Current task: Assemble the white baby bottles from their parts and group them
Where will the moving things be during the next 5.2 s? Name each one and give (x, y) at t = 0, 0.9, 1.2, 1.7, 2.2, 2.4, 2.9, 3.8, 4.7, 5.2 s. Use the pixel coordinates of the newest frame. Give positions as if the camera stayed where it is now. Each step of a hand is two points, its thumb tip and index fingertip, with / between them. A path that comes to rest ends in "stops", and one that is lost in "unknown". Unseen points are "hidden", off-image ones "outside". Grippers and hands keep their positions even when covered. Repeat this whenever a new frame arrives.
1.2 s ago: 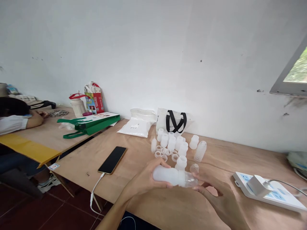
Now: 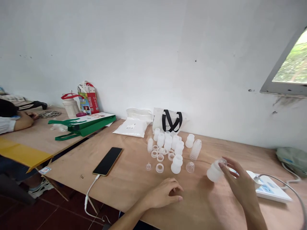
clear silicone nipple: (149, 167) (149, 167) (149, 167) (149, 167) (149, 167) (149, 167) hidden hidden (169, 178) (173, 179)
left hand: (183, 202)/(184, 194) (178, 199)/(176, 196) (171, 188)/(171, 188) (170, 190)/(171, 189) (170, 190)/(171, 189) (171, 190)/(171, 189) (159, 172)/(158, 170) (152, 172)/(158, 160) (170, 176)/(164, 175) (172, 173)/(170, 173)
right hand: (220, 163)/(222, 159) (183, 184)/(182, 187) (176, 190)/(176, 193) (178, 195)/(176, 193) (178, 194)/(176, 193) (178, 194)/(176, 193) (178, 195)/(176, 194) (178, 195)/(174, 192) (171, 184)/(171, 179) (186, 180)/(184, 181)

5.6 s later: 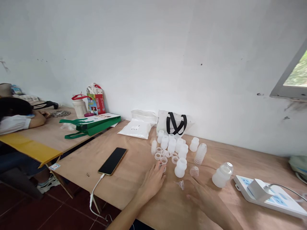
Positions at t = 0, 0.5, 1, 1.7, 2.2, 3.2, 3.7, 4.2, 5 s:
clear silicone nipple: (181, 185) (181, 180) (183, 176) (189, 173) (182, 175) (180, 178) (184, 182) (185, 184) (180, 183)
white screw ring: (163, 168) (167, 167) (179, 172) (174, 168) (180, 173) (180, 177) (185, 183) (186, 184) (180, 183)
left hand: (162, 175)/(166, 167) (169, 168)/(169, 165) (177, 169)/(179, 168) (179, 173)/(181, 168) (183, 181)/(184, 170) (182, 180)/(182, 178) (185, 191)/(184, 185) (183, 193)/(184, 190) (175, 184)/(176, 187)
right hand: (191, 193)/(187, 186) (185, 187)/(183, 183) (187, 179)/(184, 180) (191, 183)/(191, 183) (186, 179)/(185, 182) (181, 177)/(181, 176) (184, 180)/(186, 184) (184, 181)/(186, 185) (177, 180)/(180, 186)

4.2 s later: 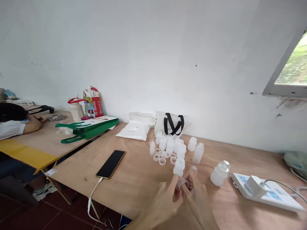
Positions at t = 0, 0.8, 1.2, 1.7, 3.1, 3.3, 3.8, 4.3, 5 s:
clear silicone nipple: (183, 184) (178, 183) (172, 175) (174, 179) (182, 170) (182, 172) (176, 177) (194, 182) (194, 176)
white screw ring: (183, 184) (179, 183) (172, 175) (174, 179) (180, 169) (180, 172) (174, 178) (193, 184) (194, 177)
white baby bottle body: (179, 167) (179, 167) (179, 167) (179, 167) (175, 166) (176, 167) (171, 167) (164, 171) (166, 181)
left hand: (182, 193)/(182, 190) (174, 185)/(174, 188) (171, 172)/(172, 176) (176, 174)/(174, 176) (170, 178)/(170, 159) (168, 177)/(169, 159) (176, 177)/(170, 159) (170, 173)/(171, 159) (175, 191)/(175, 170)
right hand: (181, 182)/(184, 185) (175, 181)/(178, 186) (177, 180)/(175, 175) (180, 176)/(172, 175) (187, 171)/(183, 170) (187, 171)/(184, 172) (181, 175)/(181, 181) (198, 178)/(194, 183) (196, 174)/(193, 184)

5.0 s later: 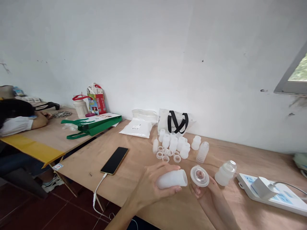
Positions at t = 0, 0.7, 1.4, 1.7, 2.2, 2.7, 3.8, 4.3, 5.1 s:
clear silicone nipple: (200, 175) (193, 175) (192, 183) (191, 183) (189, 179) (187, 179) (187, 162) (193, 176) hidden
white screw ring: (200, 176) (187, 177) (186, 185) (185, 182) (182, 179) (180, 179) (180, 163) (187, 175) (232, 174)
white baby bottle body: (172, 180) (173, 178) (174, 183) (172, 181) (170, 179) (168, 178) (166, 165) (172, 172) (224, 180)
clear bottle cap: (197, 169) (197, 169) (197, 169) (197, 169) (197, 169) (197, 169) (200, 166) (194, 176) (236, 170)
left hand: (180, 190)/(181, 169) (180, 190)/(171, 171) (183, 197)/(173, 177) (183, 193)/(173, 177) (179, 190)/(170, 175) (178, 189)/(171, 174) (169, 168)/(165, 158) (176, 176)/(169, 165) (188, 208)/(191, 190)
right hand: (202, 174)/(199, 183) (195, 175)/(190, 176) (190, 180)/(194, 194) (190, 184)/(188, 184) (189, 182)/(190, 188) (190, 182)/(185, 178) (206, 169)/(203, 161) (195, 181)/(192, 173) (237, 174)/(237, 169)

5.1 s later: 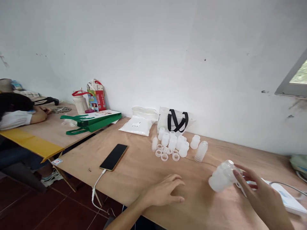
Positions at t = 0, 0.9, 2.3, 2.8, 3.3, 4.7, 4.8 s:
white screw ring: (229, 173) (240, 183) stops
white baby bottle body: (221, 179) (234, 188) stops
clear bottle cap: (234, 170) (245, 179) stops
white screw ring: (176, 157) (176, 157) (176, 157) (176, 157) (176, 157) (177, 163) (176, 162)
left hand: (185, 205)/(188, 188) (181, 197)/(184, 186) (176, 169)/(173, 166) unknown
right hand: (234, 173)/(234, 168) (241, 175)/(246, 171) (166, 166)/(167, 171) (166, 166)/(166, 170) (178, 157)/(173, 157) (181, 161)/(175, 157) (181, 160)/(175, 157)

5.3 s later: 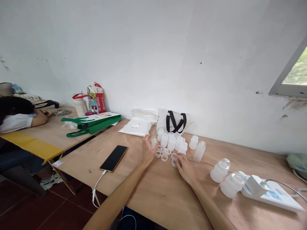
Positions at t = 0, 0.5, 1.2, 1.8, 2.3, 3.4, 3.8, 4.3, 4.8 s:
white screw ring: (174, 163) (174, 163) (174, 163) (174, 164) (169, 175) (164, 176) stops
white screw ring: (174, 156) (174, 156) (174, 156) (173, 157) (170, 166) (165, 167) stops
clear silicone nipple: hidden (153, 141) (155, 143) (163, 161) (160, 171) (158, 170) (158, 173) stops
left hand: (156, 143)/(149, 135) (156, 143)/(153, 138) (157, 142)/(153, 138) (165, 164)/(164, 159) (160, 179)/(162, 170) (160, 181)/(165, 169) (170, 167)/(169, 160) (181, 148)/(182, 140) (187, 147)/(184, 142)
right hand: (177, 161)/(174, 157) (177, 161)/(173, 159) (177, 161)/(173, 159) (177, 161)/(172, 159) (172, 172)/(169, 169) (167, 172)/(163, 170) (192, 157)/(194, 149) (198, 149)/(208, 142) (198, 148)/(206, 142)

